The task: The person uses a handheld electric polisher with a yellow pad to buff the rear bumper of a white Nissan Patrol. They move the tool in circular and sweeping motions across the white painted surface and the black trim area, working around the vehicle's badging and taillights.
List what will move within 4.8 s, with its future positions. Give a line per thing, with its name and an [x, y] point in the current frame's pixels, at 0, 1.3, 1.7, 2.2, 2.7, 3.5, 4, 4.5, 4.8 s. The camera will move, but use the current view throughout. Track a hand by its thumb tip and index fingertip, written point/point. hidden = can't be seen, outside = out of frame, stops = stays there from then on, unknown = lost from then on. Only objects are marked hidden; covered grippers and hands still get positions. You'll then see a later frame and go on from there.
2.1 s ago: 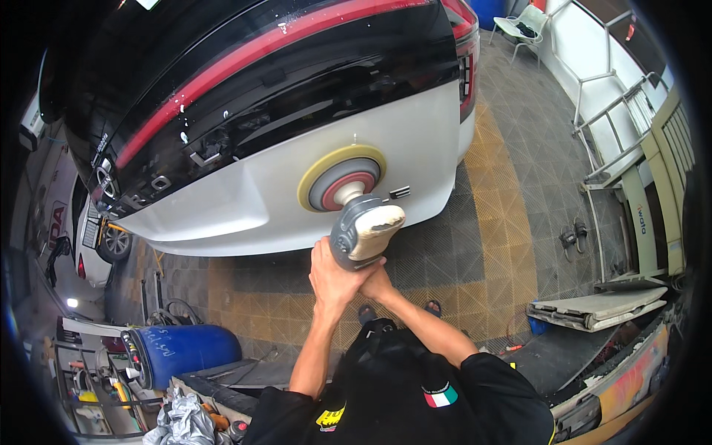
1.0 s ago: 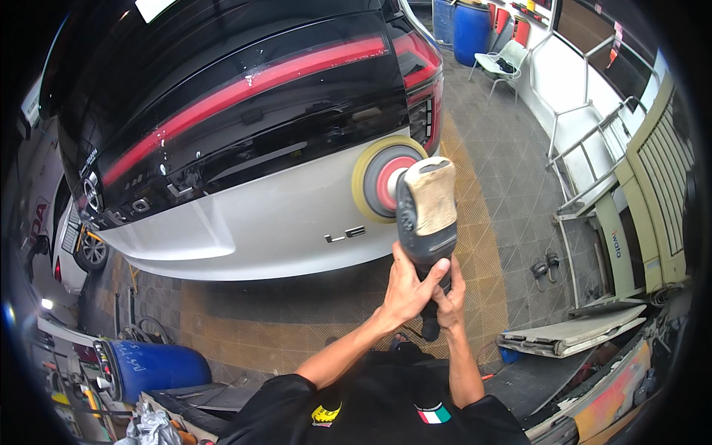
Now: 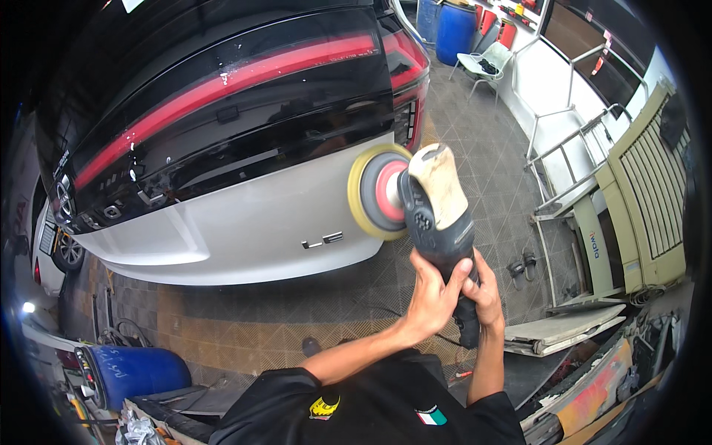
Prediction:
electric polisher with yellow pad: [426, 208] [285, 246] [421, 201] [263, 248] [297, 240] [389, 210] [379, 212] [244, 261] [268, 271]
left hand: [466, 260]/[432, 243] [333, 293]/[317, 247] [476, 264]/[445, 229] [308, 292]/[296, 247] [368, 281]/[335, 239] [457, 282]/[427, 243] [440, 292]/[415, 248] [291, 300]/[297, 255] [327, 294]/[317, 262]
right hand: [462, 282]/[461, 238] [358, 305]/[358, 232] [485, 274]/[479, 217] [330, 302]/[328, 229] [384, 303]/[362, 217] [458, 303]/[460, 220] [437, 315]/[449, 229] [313, 312]/[290, 247] [335, 305]/[314, 260]

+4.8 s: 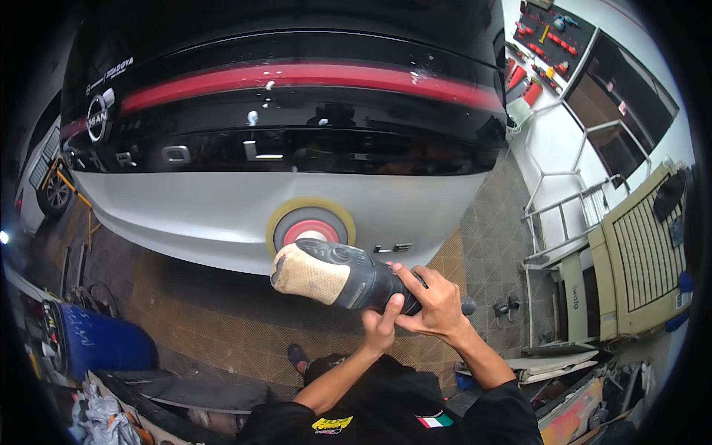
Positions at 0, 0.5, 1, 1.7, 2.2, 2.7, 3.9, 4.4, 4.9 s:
electric polisher with yellow pad: [336, 267] [373, 251] [306, 253] [381, 252] [298, 276] [330, 261] [277, 295] [296, 293] [312, 283]
left hand: [399, 297]/[387, 266] [421, 290]/[405, 269] [360, 295]/[344, 277] [426, 301]/[415, 292] [344, 299]/[332, 283] [363, 305]/[348, 290] [305, 310]/[307, 291] [326, 312]/[328, 288] [348, 312]/[343, 282]
right hand: [395, 309]/[396, 263] [395, 294]/[415, 266] [337, 312]/[359, 271] [390, 345]/[409, 307] [355, 343]/[369, 298] [327, 314]/[348, 279] [315, 320]/[313, 288] [338, 319]/[335, 286] [353, 316]/[357, 280]

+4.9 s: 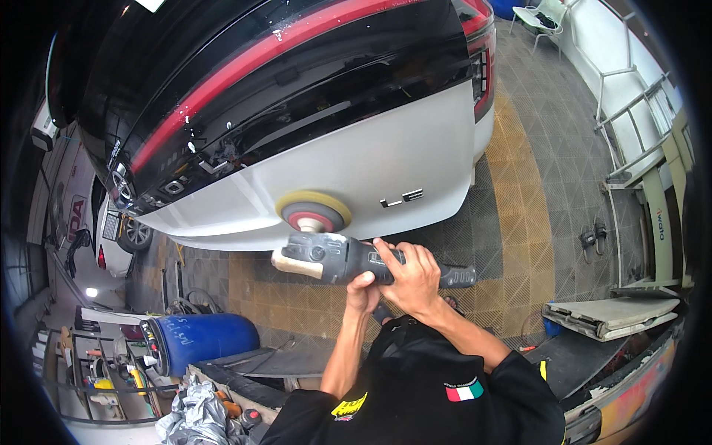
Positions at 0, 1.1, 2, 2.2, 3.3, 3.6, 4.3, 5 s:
electric polisher with yellow pad: [334, 251] [352, 229] [401, 197] [386, 197] [428, 193] [446, 199] [340, 236] [475, 165]
left hand: [372, 276]/[371, 243] [384, 262]/[355, 236] [443, 247]/[421, 231] [449, 238]/[425, 226] [470, 239]/[444, 216] [475, 246]/[449, 220] [393, 257]/[378, 231] [511, 215]/[489, 198]
right hand: [387, 277]/[377, 241] [341, 269]/[353, 241] [408, 273]/[420, 238] [425, 281]/[412, 257] [413, 267]/[418, 258] [419, 270]/[427, 251] [395, 278]/[404, 233] [470, 251]/[488, 213]

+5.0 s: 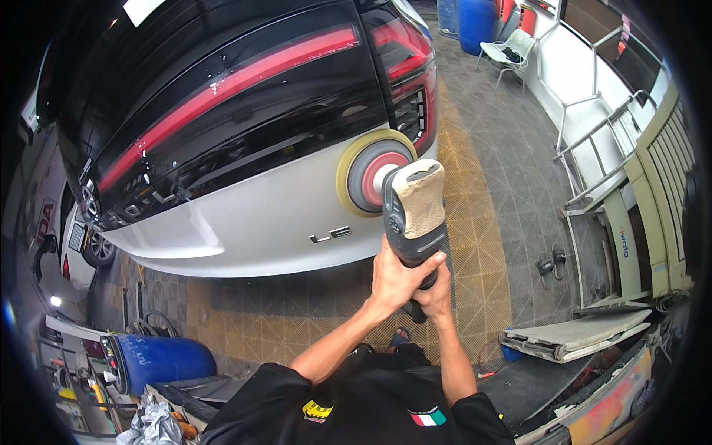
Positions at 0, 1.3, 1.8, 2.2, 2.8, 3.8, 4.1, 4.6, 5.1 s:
electric polisher with yellow pad: [405, 202] [372, 231] [258, 266] [388, 241] [244, 278] [287, 285] [309, 287] [255, 297] [259, 294]
left hand: [438, 250]/[418, 235] [396, 289]/[368, 256] [291, 314]/[290, 284] [384, 306]/[365, 260] [284, 312]/[288, 277] [309, 321]/[308, 292] [313, 322]/[313, 294] [286, 322]/[283, 303] [288, 323]/[284, 302]
right hand: [401, 284]/[421, 249] [370, 309]/[386, 278] [289, 327]/[300, 285] [366, 289]/[383, 276] [283, 301]/[288, 277] [297, 311]/[312, 290] [297, 311]/[320, 291] [280, 318]/[281, 293] [278, 317]/[283, 291]

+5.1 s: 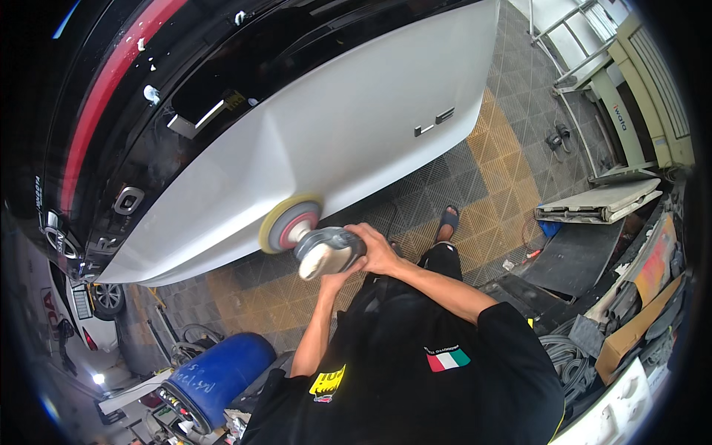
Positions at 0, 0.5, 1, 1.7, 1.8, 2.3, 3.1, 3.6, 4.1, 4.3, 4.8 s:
electric polisher with yellow pad: [318, 244] [340, 235] [382, 202] [360, 198] [333, 210] [337, 199] [436, 135] [488, 115] [469, 125] [457, 129] [386, 178]
left hand: [366, 261]/[348, 241] [385, 259]/[368, 240] [411, 239]/[382, 211] [405, 229]/[374, 209] [393, 229]/[366, 210] [397, 224]/[374, 197] [488, 172]/[444, 146] [504, 158]/[469, 137] [500, 163]/[462, 134] [494, 166]/[454, 138] [445, 199]/[410, 179]
right hand: [351, 260]/[347, 227] [370, 260]/[371, 226] [381, 246]/[386, 217] [372, 236]/[384, 199] [367, 237]/[378, 194] [390, 248]/[387, 196] [438, 200]/[446, 157] [466, 165]/[468, 153] [462, 170]/[463, 154] [455, 174]/[457, 154] [416, 205]/[412, 164]

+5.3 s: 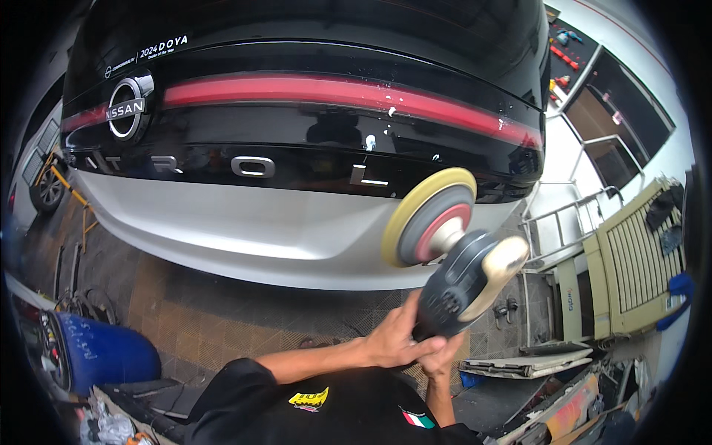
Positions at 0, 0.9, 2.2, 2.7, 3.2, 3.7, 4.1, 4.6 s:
electric polisher with yellow pad: [458, 265] [258, 204] [473, 168] [221, 146] [318, 237] [513, 209] [477, 225] [482, 251]
left hand: [445, 341]/[434, 288] [213, 265]/[307, 227] [484, 242]/[435, 153] [250, 208]/[181, 152] [375, 306]/[281, 245] [541, 274]/[520, 216] [530, 299]/[520, 262] [542, 298]/[522, 258]
right hand: [409, 343]/[452, 302] [323, 360]/[358, 295] [428, 311]/[466, 268] [303, 337]/[337, 247] [401, 373]/[419, 320] [504, 335]/[511, 301] [501, 335]/[512, 288] [521, 320]/[532, 289]

